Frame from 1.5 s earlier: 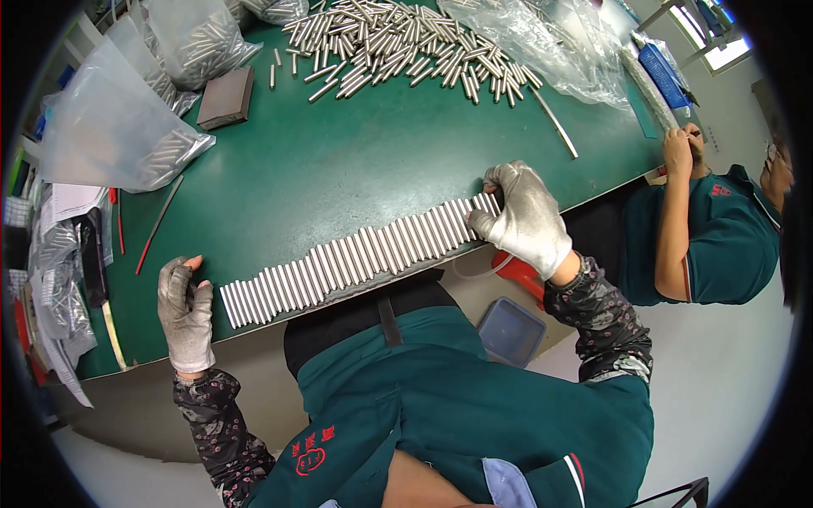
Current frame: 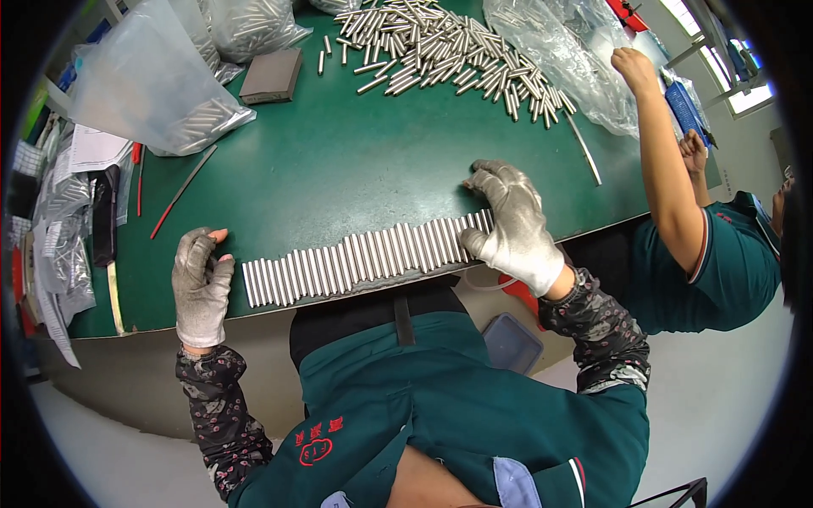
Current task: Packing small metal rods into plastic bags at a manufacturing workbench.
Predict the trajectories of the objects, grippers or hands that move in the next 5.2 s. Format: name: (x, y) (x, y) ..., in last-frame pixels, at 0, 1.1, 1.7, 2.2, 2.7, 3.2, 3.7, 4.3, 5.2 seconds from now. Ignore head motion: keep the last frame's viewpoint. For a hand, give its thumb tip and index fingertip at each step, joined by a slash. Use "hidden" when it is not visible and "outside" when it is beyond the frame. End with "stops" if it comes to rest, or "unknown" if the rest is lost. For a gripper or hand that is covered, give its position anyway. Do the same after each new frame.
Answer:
bunch of small metal rods: (337, 265) (337, 265) (343, 267) (345, 270) (347, 272) (345, 273) (341, 274) (330, 276) (311, 278)
right hand: (477, 228)/(477, 185) (464, 262)/(439, 247) (459, 272)/(426, 250) (446, 271)/(402, 252) (432, 278)/(382, 259) (411, 282)/(363, 264) (388, 283)/(343, 272) (355, 289)/(325, 274) (319, 297)/(287, 280)

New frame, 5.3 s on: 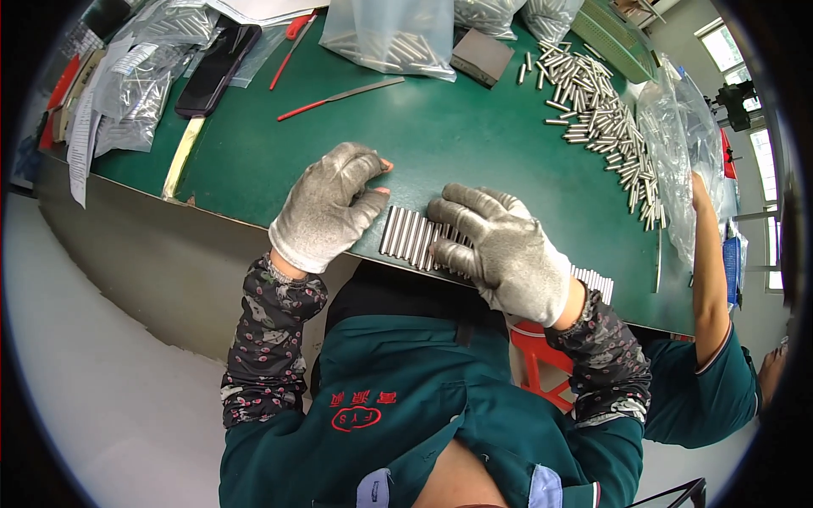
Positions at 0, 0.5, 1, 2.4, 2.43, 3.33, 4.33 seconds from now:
bunch of small metal rods: (429, 245) (423, 243) (424, 238) (470, 240) (468, 241) (457, 245) (466, 248)
left hand: (380, 196)/(386, 169) (386, 196)/(386, 172) (396, 233)/(381, 190) (436, 287)/(469, 192) (426, 296)/(459, 207) (405, 292)/(416, 207) (384, 235)/(361, 210)
right hand: (464, 271)/(442, 243) (456, 268)/(426, 239) (460, 268)/(432, 228) (479, 320)/(487, 262) (475, 320)/(484, 262) (461, 315)/(477, 253) (496, 303)/(520, 250)

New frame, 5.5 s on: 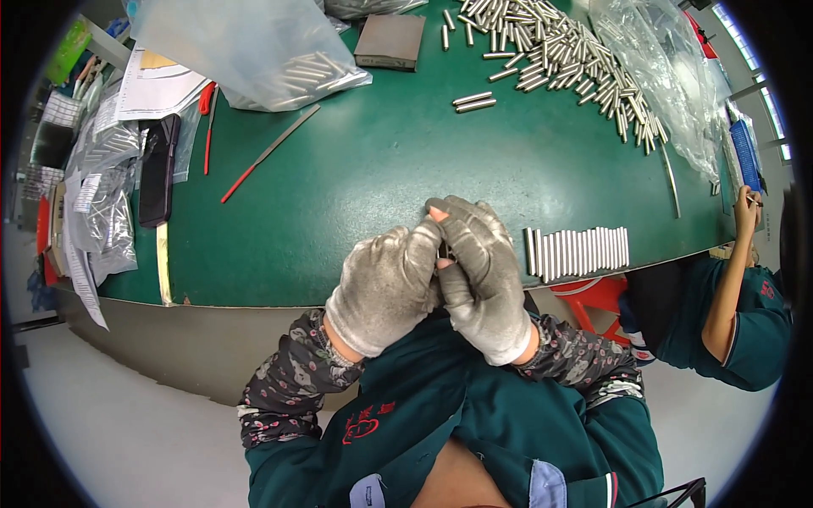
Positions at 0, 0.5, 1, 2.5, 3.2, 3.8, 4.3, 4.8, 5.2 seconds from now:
bunch of small metal rods: (443, 251) (433, 249) (435, 302) (414, 213) (408, 216) (413, 222) (380, 188) (460, 179) (526, 151)
left hand: (439, 269)/(429, 233) (388, 297)/(377, 269) (403, 276)/(453, 265) (422, 233)/(415, 182) (435, 239)/(396, 133) (427, 235)/(411, 141) (389, 164)/(369, 147) (486, 191)/(469, 172) (567, 235)/(511, 91)
right hand: (443, 260)/(436, 215) (427, 275)/(419, 249) (432, 328)/(428, 297) (435, 232)/(431, 201) (424, 234)/(419, 196) (437, 235)/(428, 201) (460, 177)/(417, 183) (480, 138)/(438, 144) (529, 80)/(508, 93)

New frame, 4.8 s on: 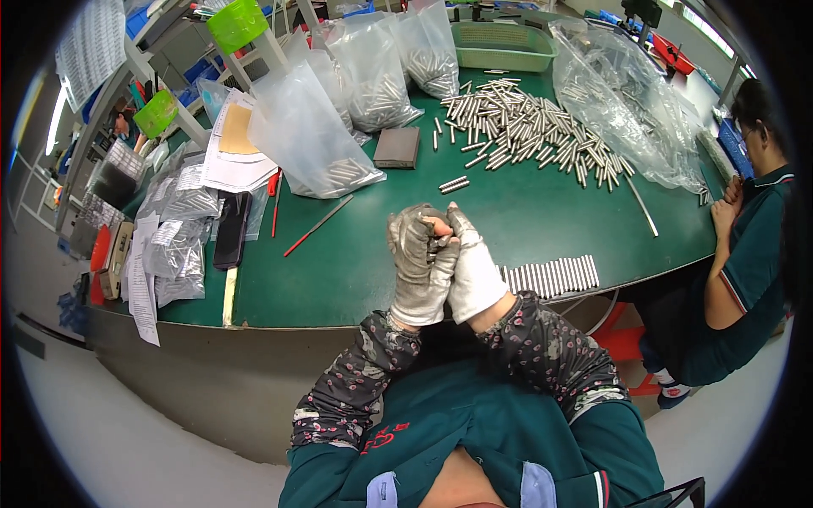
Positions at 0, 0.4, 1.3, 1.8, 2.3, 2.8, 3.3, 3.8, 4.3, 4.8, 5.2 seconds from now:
bunch of small metal rods: (438, 235) (471, 207) (529, 212) (469, 213) (428, 251) (434, 240) (431, 247) (435, 230) (431, 254) (437, 254) (434, 242)
brown sandpaper pad: (396, 147) (396, 147) (419, 146) (429, 252) (434, 281) (443, 273) (441, 279) (450, 269) (445, 276) (441, 282) (448, 271)
left hand: (455, 240)/(441, 229) (502, 253)/(449, 171) (418, 173)/(387, 137) (431, 289)/(402, 224) (446, 290)/(412, 240) (446, 292)/(412, 240) (446, 292)/(414, 242) (444, 300)/(416, 246) (442, 295)/(418, 240) stops
right hand: (451, 207)/(422, 214) (471, 160)/(461, 173) (520, 217)/(523, 210) (454, 211)/(454, 207) (412, 271)/(415, 253) (422, 261)/(422, 244) (416, 269)/(419, 250) (419, 258)/(418, 238) (425, 258)/(422, 240) (430, 259)/(424, 245) (427, 245)/(425, 233)

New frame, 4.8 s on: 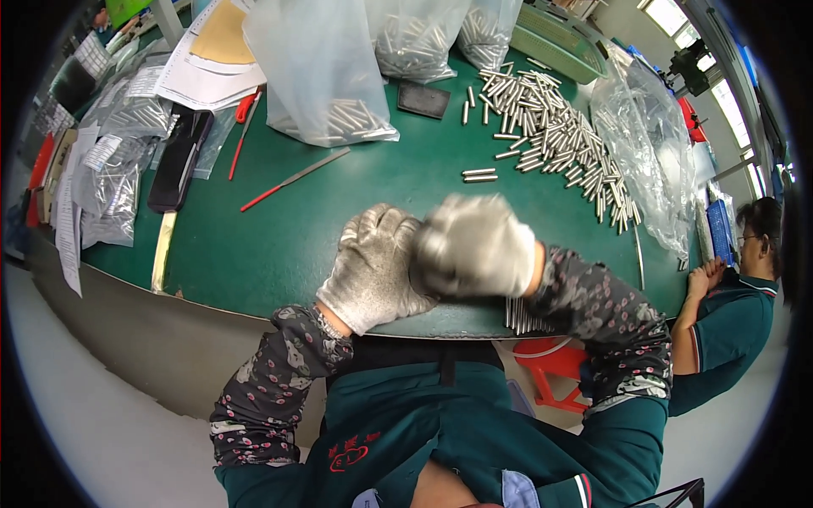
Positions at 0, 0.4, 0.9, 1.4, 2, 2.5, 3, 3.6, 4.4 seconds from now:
bunch of small metal rods: (445, 254) (447, 240) (437, 271) (457, 214) (481, 192) (503, 207) (444, 272) (437, 277) (460, 232)
brown sandpaper pad: (432, 282) (443, 271) (441, 267) (439, 264) (445, 249) (444, 257) hidden hidden (439, 272)
left hand: (430, 294)/(416, 225) (433, 294)/(416, 223) (430, 298)/(418, 225) (428, 295)/(413, 225) (430, 288)/(417, 218) (418, 210)/(400, 201) (444, 301)/(421, 227) (445, 308)/(423, 235) (438, 300)/(418, 233)
right hand: (433, 256)/(434, 239) (435, 240)/(440, 227) (431, 270)/(436, 251) (438, 232)/(440, 218) (467, 182)/(465, 182) (503, 162)/(498, 176) (439, 268)/(441, 254) (437, 269)/(437, 255) (443, 237)/(447, 222)

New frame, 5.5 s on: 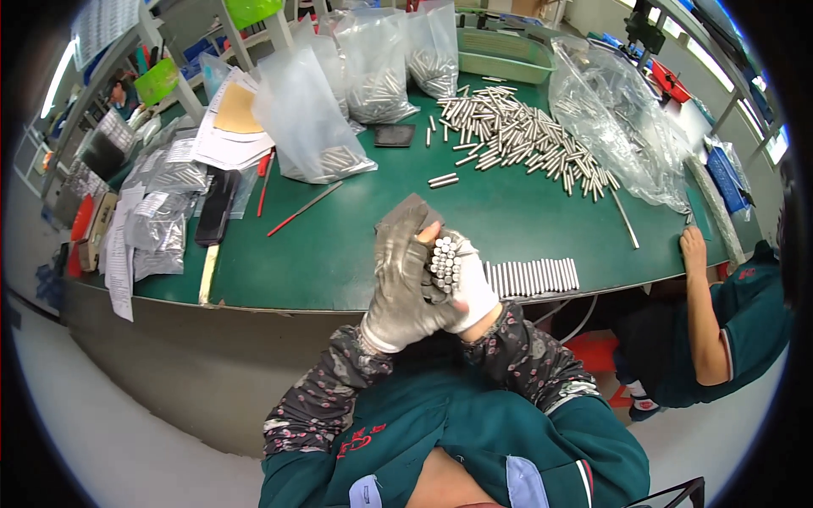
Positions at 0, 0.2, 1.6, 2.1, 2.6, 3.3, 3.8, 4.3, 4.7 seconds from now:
bunch of small metal rods: (445, 263) (436, 255) (430, 271) (423, 265) (421, 280) (409, 212) (390, 138) (256, 56) (311, 98)
left hand: (470, 308)/(427, 217) (465, 292)/(432, 227) (405, 223)/(416, 232) (404, 230)/(414, 235) (388, 229)/(382, 219) (303, 197)/(296, 184) (242, 115)/(258, 84) (269, 126)/(282, 118) (255, 129)/(256, 118)
right hand: (445, 226)/(431, 234) (437, 229)/(421, 234) (431, 236)/(418, 240) (423, 235)/(412, 241) (422, 243)/(415, 258) (396, 210)/(404, 202) (366, 105)/(363, 121) (245, 21)/(244, 37) (279, 83)/(286, 98)

